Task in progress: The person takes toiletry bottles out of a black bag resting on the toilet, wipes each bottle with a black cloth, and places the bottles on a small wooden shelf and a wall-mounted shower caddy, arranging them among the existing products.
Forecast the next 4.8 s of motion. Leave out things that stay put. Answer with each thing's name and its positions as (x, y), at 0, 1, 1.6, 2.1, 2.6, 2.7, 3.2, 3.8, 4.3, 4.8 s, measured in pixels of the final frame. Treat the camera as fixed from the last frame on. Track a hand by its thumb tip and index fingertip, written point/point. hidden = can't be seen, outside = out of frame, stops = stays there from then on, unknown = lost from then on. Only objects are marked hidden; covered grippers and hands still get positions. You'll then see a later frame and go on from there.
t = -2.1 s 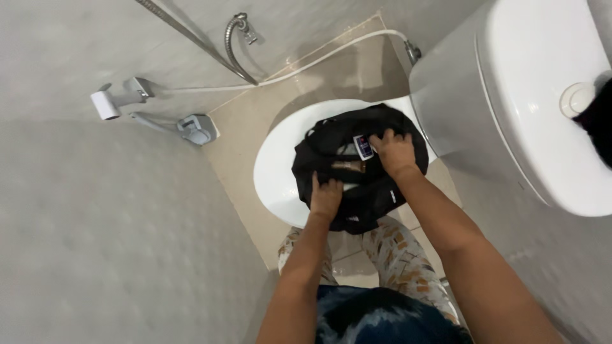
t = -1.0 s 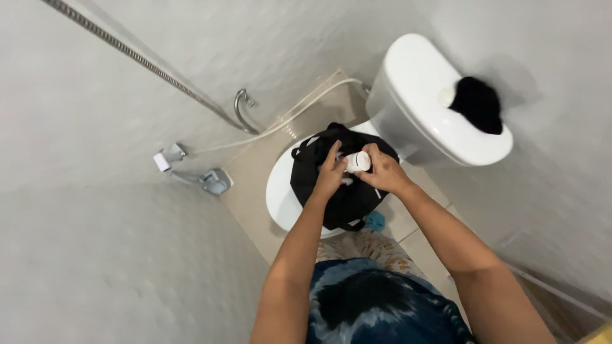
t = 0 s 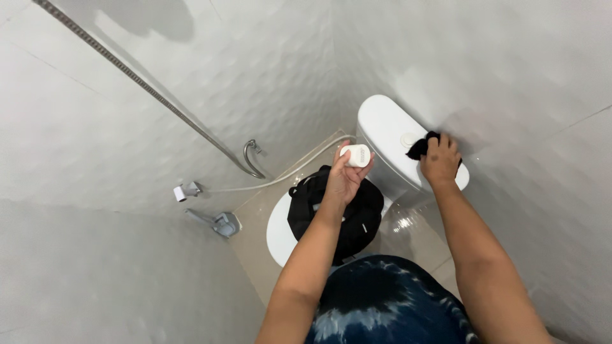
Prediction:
small white bottle: (356, 156) (313, 146) (309, 150) (311, 163) (311, 153) (308, 153) (311, 149) (313, 141) (308, 140) (306, 145)
black cloth: (425, 146) (328, 153) (328, 158) (328, 161) (321, 163) (323, 158) (320, 164) (321, 163) (329, 155) (326, 157)
left hand: (346, 151)/(348, 140) (312, 148)/(312, 131) (298, 149)/(305, 141) (307, 154)/(311, 162) (295, 141)/(312, 155) (292, 145)/(314, 145) (295, 145)/(311, 144) (297, 140)/(313, 137) (286, 132)/(307, 123) (286, 136)/(299, 121)
right hand: (419, 151)/(428, 135) (315, 156)/(325, 142) (322, 147)/(328, 137) (314, 156)/(318, 149) (305, 172)/(316, 140) (311, 164)/(319, 139) (304, 174)/(311, 145) (310, 164)/(313, 136) (319, 150)/(325, 131) (315, 152)/(314, 139)

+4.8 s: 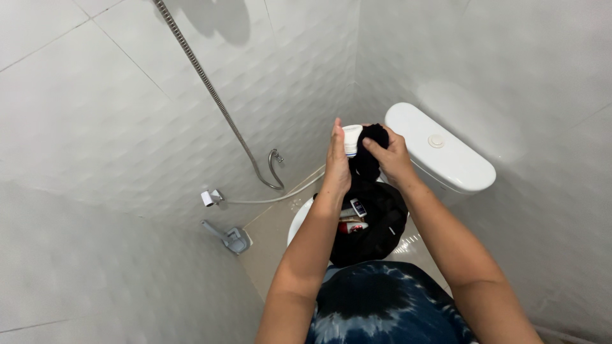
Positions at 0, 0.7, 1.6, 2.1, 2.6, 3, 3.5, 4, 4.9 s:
small white bottle: (351, 139) (350, 136) (359, 131) (370, 137) (362, 139) (366, 139) (375, 137) (401, 106) outside
black cloth: (370, 149) (373, 153) (381, 149) (385, 160) (385, 151) (389, 151) (404, 156) (447, 122) (448, 136)
left hand: (335, 128)/(340, 118) (329, 126)/(354, 127) (342, 128)/(353, 121) (378, 152)/(369, 119) (368, 151)/(359, 123) (371, 155)/(363, 119) (379, 150)/(368, 117) (407, 116)/(395, 92) outside
right hand: (364, 141)/(361, 130) (368, 145)/(367, 140) (379, 138)/(380, 131) (383, 131)/(374, 119) (376, 145)/(377, 126) (382, 146)/(378, 123) (402, 150)/(393, 135) (446, 125)/(449, 111) outside

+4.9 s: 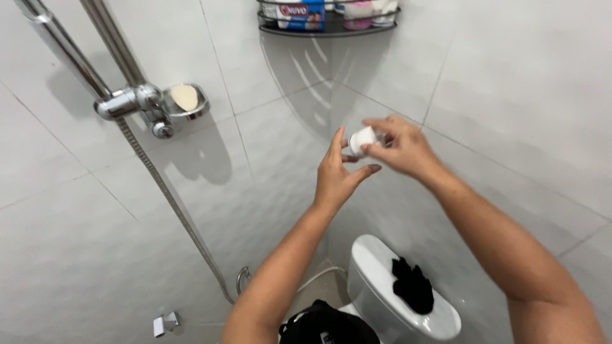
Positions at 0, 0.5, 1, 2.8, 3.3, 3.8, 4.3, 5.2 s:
small white bottle: (364, 141) outside outside hidden hidden hidden hidden hidden
black fabric bag: (325, 326) (325, 326) (325, 326) (325, 326) outside outside outside outside
red and white roll-on deodorant: outside outside outside outside outside outside outside (344, 331)
left hand: (378, 169)/(340, 128) (335, 69)/(322, 26) (301, 17)/outside (290, 182)/(286, 179) (307, 319)/(302, 319) outside outside outside
right hand: (366, 147)/(366, 122) outside outside (344, 169)/(348, 175) (327, 319)/(330, 315) outside outside (348, 339)/(353, 330)

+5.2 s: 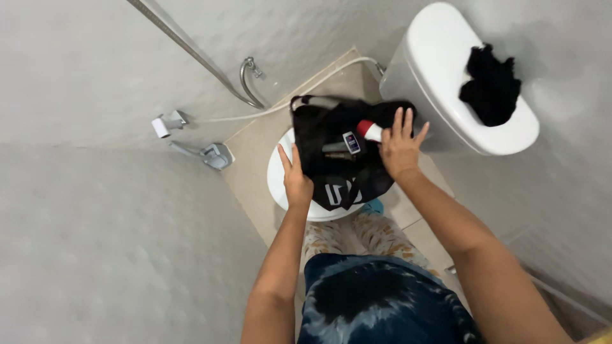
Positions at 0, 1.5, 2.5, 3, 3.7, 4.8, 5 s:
black cloth: (491, 86) (491, 86) (491, 86) (491, 86) (472, 89) (499, 162) (530, 190)
black fabric bag: (348, 152) (344, 155) (370, 181) stops
red and white roll-on deodorant: (374, 132) (400, 135) (400, 146) (431, 140) (429, 112) (465, 163) (495, 188)
left hand: (299, 179)/(292, 145) (309, 188)/(315, 170) (374, 157)/(376, 125) (421, 157)/(419, 125) (424, 114)/(424, 107) (467, 173)/(478, 143) (479, 199)/(502, 169)
right hand: (380, 141)/(387, 132) (403, 148)/(414, 138) (408, 151)/(411, 144) (439, 125)/(440, 132) (472, 99)/(488, 87) (485, 168)/(519, 144) (524, 178)/(562, 169)

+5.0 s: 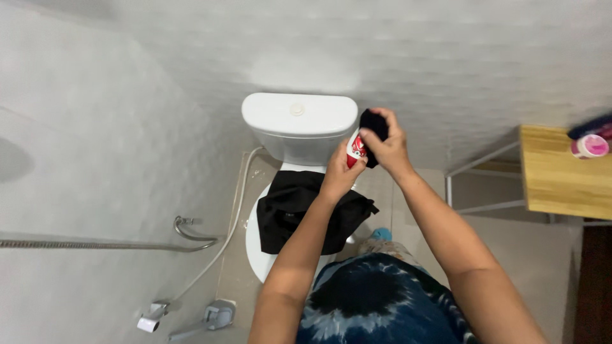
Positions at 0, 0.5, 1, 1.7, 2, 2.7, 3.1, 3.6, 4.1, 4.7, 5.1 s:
black cloth: (373, 133) (442, 128) (490, 149) (584, 197) (570, 184) (545, 215) (564, 228) (589, 226) (580, 233) (558, 243) (553, 247)
red and white roll-on deodorant: (356, 148) (417, 134) (489, 125) (577, 156) (587, 166) (571, 204) (591, 215) (580, 216) (570, 221) (581, 220) (578, 216)
left hand: (364, 159)/(356, 137) (421, 155)/(415, 122) (471, 130)/(483, 116) (560, 147)/(578, 150) (568, 162)/(583, 167) (555, 203)/(574, 202) (581, 201)/(598, 209) (572, 199)/(589, 208) (563, 217)/(584, 215) (573, 217)/(594, 215) (576, 222)/(593, 213)
right hand: (363, 131)/(372, 112) (428, 127)/(444, 106) (481, 145)/(509, 127) (589, 201)/outside (562, 178)/(611, 182) (550, 210)/(583, 217) (549, 222)/(599, 225) (567, 223)/outside (578, 233)/outside (571, 238)/(590, 237) (567, 245)/(589, 244)

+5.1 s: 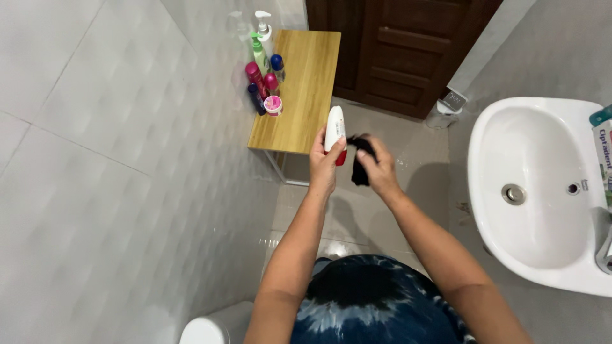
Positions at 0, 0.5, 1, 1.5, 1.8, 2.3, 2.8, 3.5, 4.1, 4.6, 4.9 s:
black cloth: (361, 160) (351, 149) (359, 157) (363, 159) (360, 163) (357, 165) (360, 163) (358, 159) (365, 151) (353, 152) (351, 152)
red and white roll-on deodorant: (336, 135) (332, 137) (336, 137) (341, 139) (338, 142) (334, 145) (339, 141) (337, 135) (326, 137) (321, 136) (321, 133)
left hand: (340, 139)/(333, 123) (326, 137)/(328, 122) (335, 136)/(334, 125) (344, 148)/(334, 126) (340, 151)/(330, 129) (336, 154)/(327, 132) (340, 151)/(330, 128) (338, 147)/(328, 125) (331, 143)/(320, 129) (332, 142)/(317, 128) (326, 139)/(320, 128)
right hand: (360, 151)/(359, 136) (347, 158)/(346, 136) (343, 159)/(349, 138) (354, 143)/(352, 140) (354, 147)/(350, 143) (353, 150)/(345, 145) (353, 146)/(347, 142) (351, 147)/(346, 138) (367, 134)/(356, 132) (348, 134)/(345, 124) (342, 154)/(344, 127)

